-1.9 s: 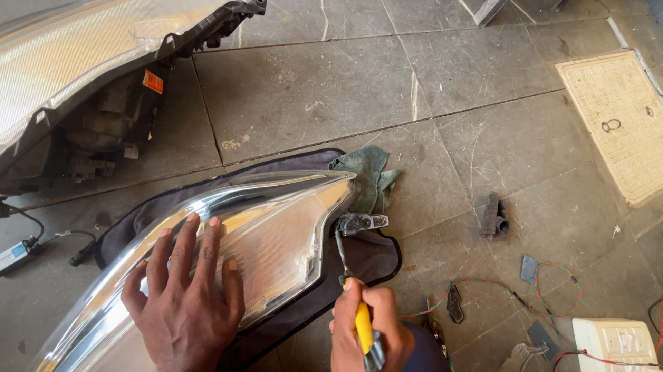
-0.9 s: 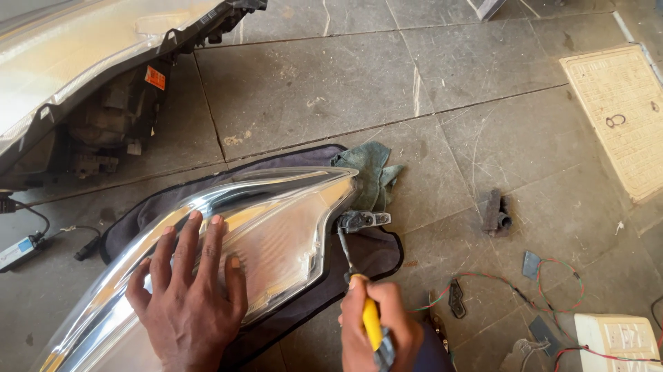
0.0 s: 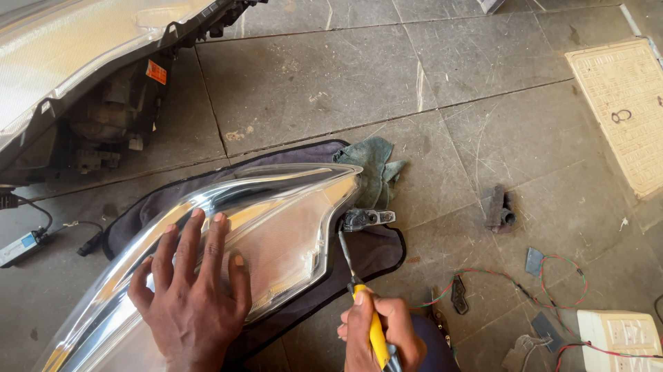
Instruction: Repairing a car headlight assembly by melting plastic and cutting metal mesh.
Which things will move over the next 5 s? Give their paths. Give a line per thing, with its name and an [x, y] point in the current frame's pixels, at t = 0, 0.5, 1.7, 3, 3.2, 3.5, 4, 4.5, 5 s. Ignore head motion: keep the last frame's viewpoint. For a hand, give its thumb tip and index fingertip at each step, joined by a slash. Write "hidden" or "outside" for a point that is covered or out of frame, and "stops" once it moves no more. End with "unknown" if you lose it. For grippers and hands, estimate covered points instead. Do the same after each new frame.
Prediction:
yellow-handled soldering iron: [373, 322] [368, 316] [354, 313] [408, 335] [528, 321] [533, 262] [508, 240] stops
small piece of metal mesh: hidden hidden hidden [363, 284] [363, 284] [363, 284] [363, 284] [348, 295] hidden
left hand: [235, 259]/[217, 220] [233, 260]/[217, 221] [233, 256]/[217, 219] [235, 257]/[218, 220] [220, 264]/[204, 229] [199, 266]/[184, 239] [215, 262]/[193, 234] [222, 270]/[201, 229] [214, 276]/[195, 227]
right hand: [362, 294]/[361, 304] [353, 290]/[362, 299] [340, 286]/[349, 297] [400, 305]/[402, 312] [500, 302]/[488, 312] [521, 250]/[521, 252] [501, 276]/[502, 272] [344, 299]/[348, 289] [385, 268]/[386, 268]

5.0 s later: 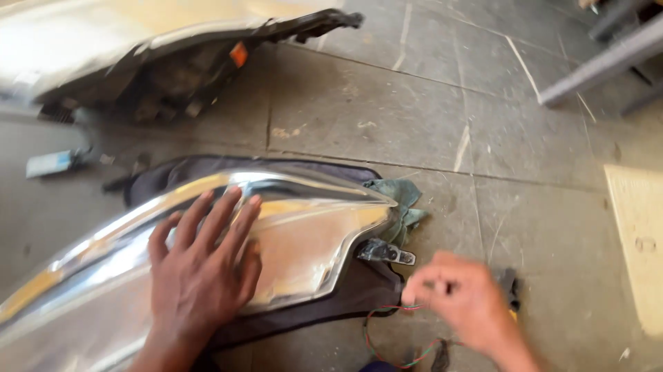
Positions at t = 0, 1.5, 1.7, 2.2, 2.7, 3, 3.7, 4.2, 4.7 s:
left hand: [253, 249]/[252, 198] [258, 251]/[255, 202] [256, 250]/[254, 202] [256, 251]/[255, 202] [256, 249]/[256, 203] [255, 247]/[255, 200] [260, 244]/[256, 200] [259, 244]/[256, 200] [231, 245]/[227, 206]
right hand: [406, 295]/[407, 295] [374, 244]/[368, 236] [371, 242]/[370, 234] [377, 242]/[372, 239] [377, 240]/[381, 233] [387, 246]/[382, 230] [348, 311]/[376, 239] [347, 295]/[374, 240] [518, 338]/[520, 334]

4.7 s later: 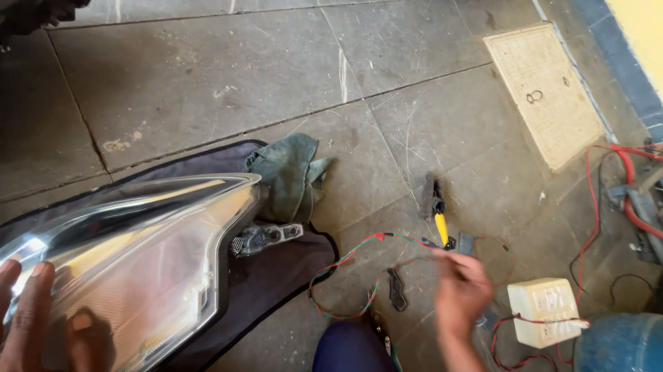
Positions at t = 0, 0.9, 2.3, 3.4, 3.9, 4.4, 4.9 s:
yellow-handled soldering iron: [440, 224] [476, 275] [235, 359] [243, 353] [240, 357] [236, 360] [233, 363]
right hand: [438, 255]/[440, 251] [481, 289]/[465, 280] [219, 338]/[229, 345] [228, 329]/[241, 353] [227, 328]/[238, 352] [221, 331]/[230, 354] [220, 335]/[227, 354]

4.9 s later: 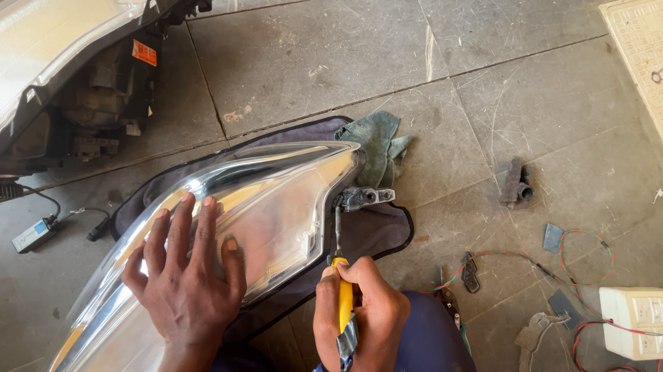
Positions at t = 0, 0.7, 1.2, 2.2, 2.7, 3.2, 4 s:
yellow-handled soldering iron: [345, 292] [357, 299] [357, 298] [360, 295] [352, 295] [358, 291] [348, 289]
right hand: [335, 268]/[340, 284] [344, 278]/[346, 283] [340, 284]/[347, 288] [342, 281]/[351, 288] [335, 278]/[345, 289] [340, 274]/[349, 281] [333, 270]/[344, 279]

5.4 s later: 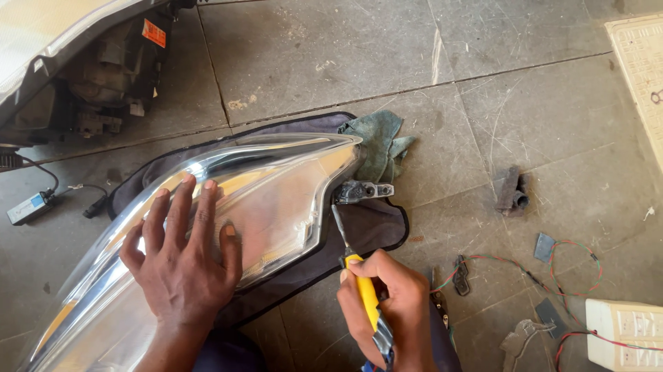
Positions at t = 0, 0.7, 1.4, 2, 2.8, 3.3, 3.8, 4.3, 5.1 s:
yellow-handled soldering iron: [365, 287] [358, 286] [353, 287] [330, 281] [340, 284] [351, 279] [350, 290] [365, 289] [354, 289]
right hand: [344, 275]/[354, 275] [338, 273]/[347, 275] [334, 273]/[348, 277] [317, 259]/[329, 268] [330, 258]/[340, 267] [339, 251]/[345, 269] [337, 265]/[344, 278] [347, 276]/[355, 280] [336, 270]/[349, 272]

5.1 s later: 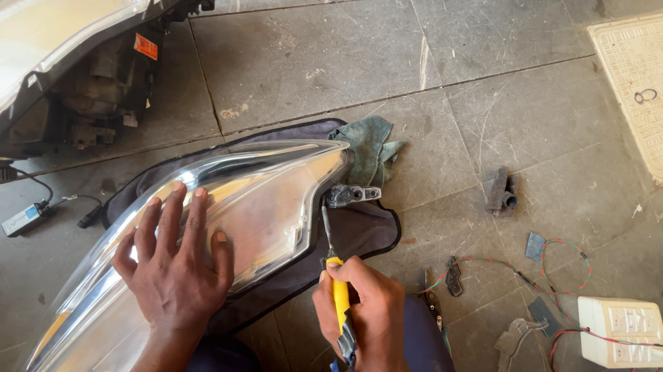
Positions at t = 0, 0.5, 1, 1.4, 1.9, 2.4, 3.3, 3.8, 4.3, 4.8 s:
yellow-handled soldering iron: [340, 290] [337, 281] [351, 298] [354, 295] [335, 297] [326, 289] [333, 286] [331, 297] [330, 295] [350, 305]
right hand: [323, 273]/[335, 274] [324, 258]/[334, 270] [334, 279]/[341, 285] [333, 282]/[342, 280] [317, 284]/[330, 282] [318, 264]/[327, 273] [324, 260]/[334, 270] [322, 273]/[332, 282] [320, 275]/[328, 282] [334, 293]/[344, 293]

